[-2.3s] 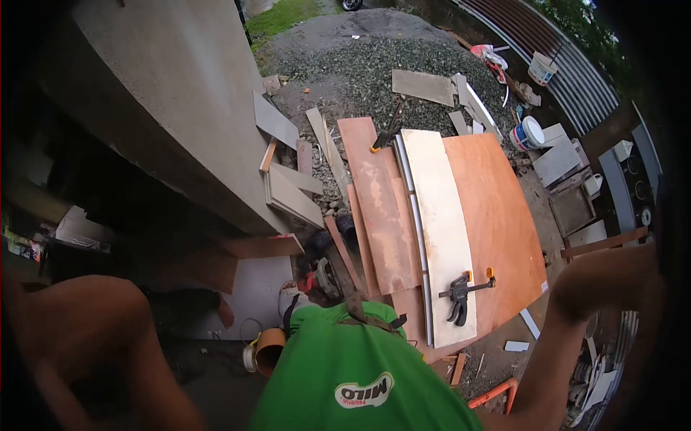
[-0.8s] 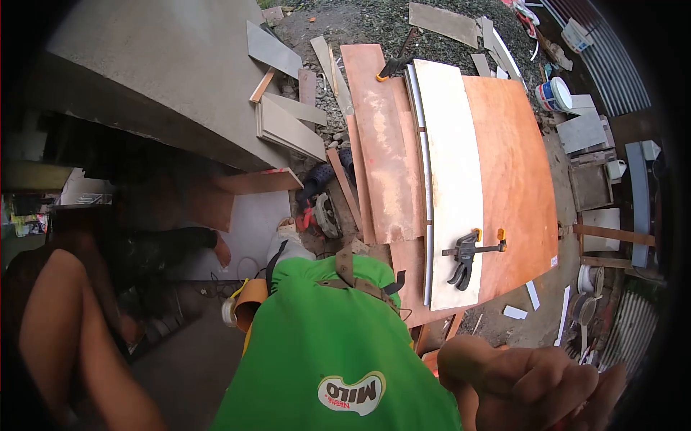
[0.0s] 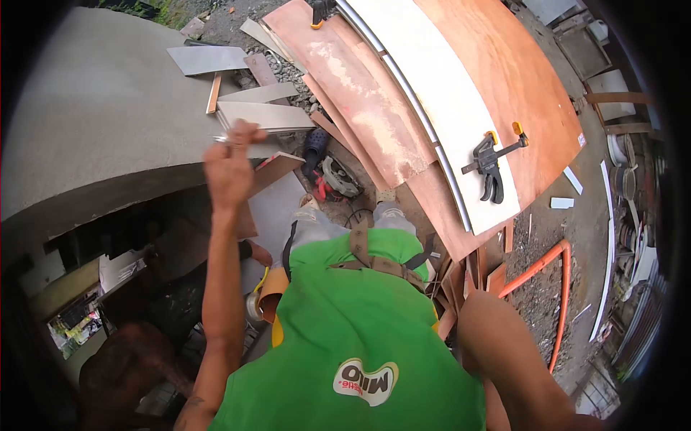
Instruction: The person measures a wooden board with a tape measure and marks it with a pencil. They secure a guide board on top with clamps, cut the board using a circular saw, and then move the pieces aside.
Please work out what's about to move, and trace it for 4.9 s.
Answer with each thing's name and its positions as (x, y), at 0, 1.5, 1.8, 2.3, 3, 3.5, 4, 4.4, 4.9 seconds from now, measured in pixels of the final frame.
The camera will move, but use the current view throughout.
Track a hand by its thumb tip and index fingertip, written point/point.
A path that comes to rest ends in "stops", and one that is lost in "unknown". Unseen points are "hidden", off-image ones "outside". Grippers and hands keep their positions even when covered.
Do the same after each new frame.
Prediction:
black and orange bar clamp: (322, 11) outside outside (498, 92) (485, 89) stops
wide plywood board: (345, 131) (345, 131) (345, 131) (345, 131) (345, 131) (344, 133) (346, 136) (339, 139) (363, 122)
left hand: (264, 126)/(277, 136) (372, 138)/(366, 142) (371, 147)/(365, 150) (372, 147)/(366, 152) (353, 141)/(345, 148) (347, 129)/(351, 148) (353, 133)/(355, 155) (347, 139)/(352, 153) (332, 164)/(336, 173)

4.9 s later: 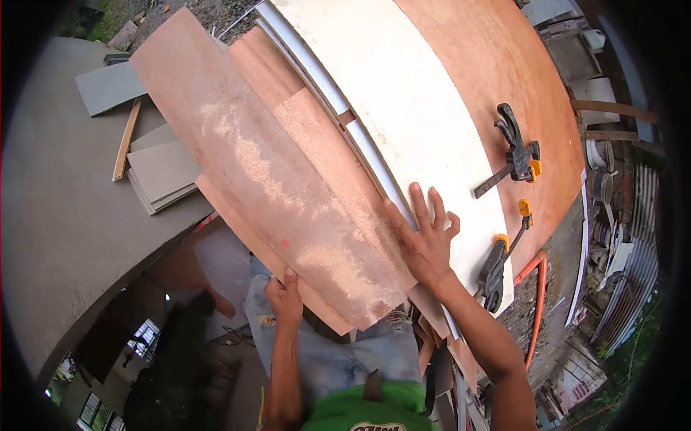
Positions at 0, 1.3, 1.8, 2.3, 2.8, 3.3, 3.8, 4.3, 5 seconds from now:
long dusty plywood strip: (265, 178) (265, 178) (265, 178) (213, 186) (215, 174) (297, 197) (303, 300) (503, 359) (469, 385)
wide plywood board: (329, 183) (349, 181) (350, 180) (333, 212) stops
left hand: (290, 268)/(297, 274) (287, 255)/(295, 261) (285, 250)/(293, 258) (269, 246)/(231, 226) (234, 251)/(203, 216) (283, 273)/(260, 253) (282, 288)/(279, 270) (421, 371)/(425, 348) (380, 391)/(382, 372)
right hand: (410, 226)/(390, 202) (424, 212)/(410, 185) (434, 215)/(421, 189) (321, 294)/(343, 241) (344, 289)/(363, 243) (380, 288)/(405, 249) (357, 366)/(385, 325) (414, 364)/(420, 344) (447, 430)/outside

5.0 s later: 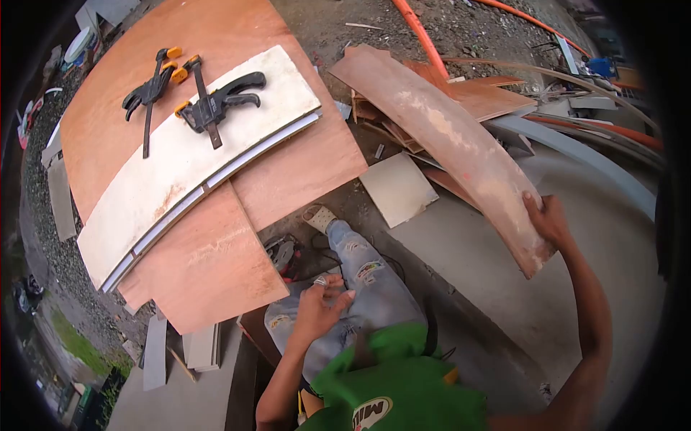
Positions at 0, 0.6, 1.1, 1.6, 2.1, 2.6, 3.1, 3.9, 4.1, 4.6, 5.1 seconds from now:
long dusty plywood strip: (453, 140) (425, 220) (436, 204) (344, 246) stops
tape measure: hidden hidden hidden hidden (339, 429) outside (285, 364) (282, 299) (287, 298) stops
left hand: (348, 293)/(335, 276) (332, 309)/(319, 302) (331, 311)/(317, 306) (305, 338)/(266, 315) outside/(325, 421) outside (267, 377)/(242, 377) (285, 305)/(288, 304) (287, 301)/(289, 298) stops
right hand: (525, 194)/(538, 215) (466, 239)/(484, 249) (474, 223)/(483, 211) (274, 317)/(260, 312) (298, 201)/(306, 194) (249, 335)/(253, 323) (275, 349)/(286, 338) (230, 221)/(234, 217) (230, 222)/(232, 214) (242, 227)/(244, 223) (247, 232)/(249, 229)

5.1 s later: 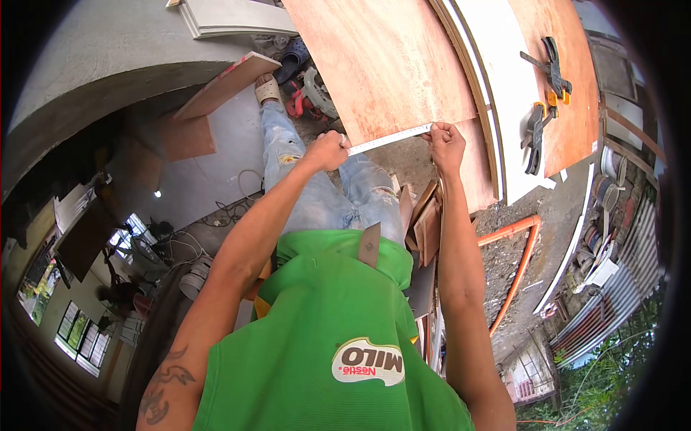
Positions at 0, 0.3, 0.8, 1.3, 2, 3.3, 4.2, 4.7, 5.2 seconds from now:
red pencil: hidden hidden hidden hidden (562, 239) (468, 157) (427, 143) (424, 141) (422, 140)

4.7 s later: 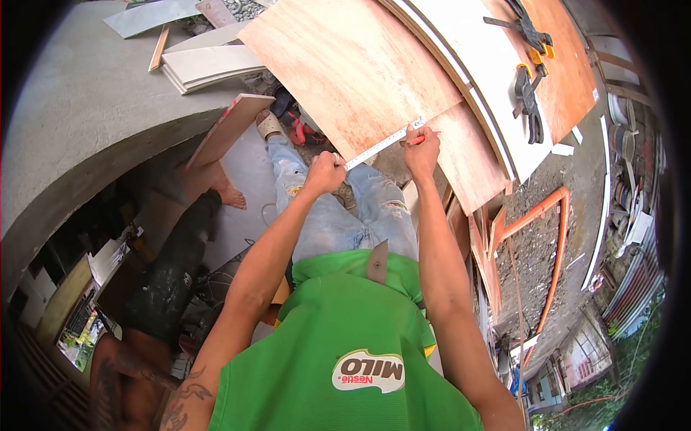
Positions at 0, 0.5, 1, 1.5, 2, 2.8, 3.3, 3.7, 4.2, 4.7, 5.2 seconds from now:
red pencil: (416, 140) (414, 139) (415, 140) (413, 139) (420, 134) (429, 129) (428, 130) (431, 130) (450, 136) (457, 120) (454, 119)
right hand: (408, 126)/(411, 139) (407, 126)/(409, 138) (408, 128)/(410, 139) (409, 127)/(410, 138) (416, 122)/(415, 134) (420, 118)/(419, 128) (420, 118)/(419, 128) (419, 119)/(420, 130) (440, 122)/(440, 129) (454, 110)/(446, 119) (449, 108)/(444, 119)

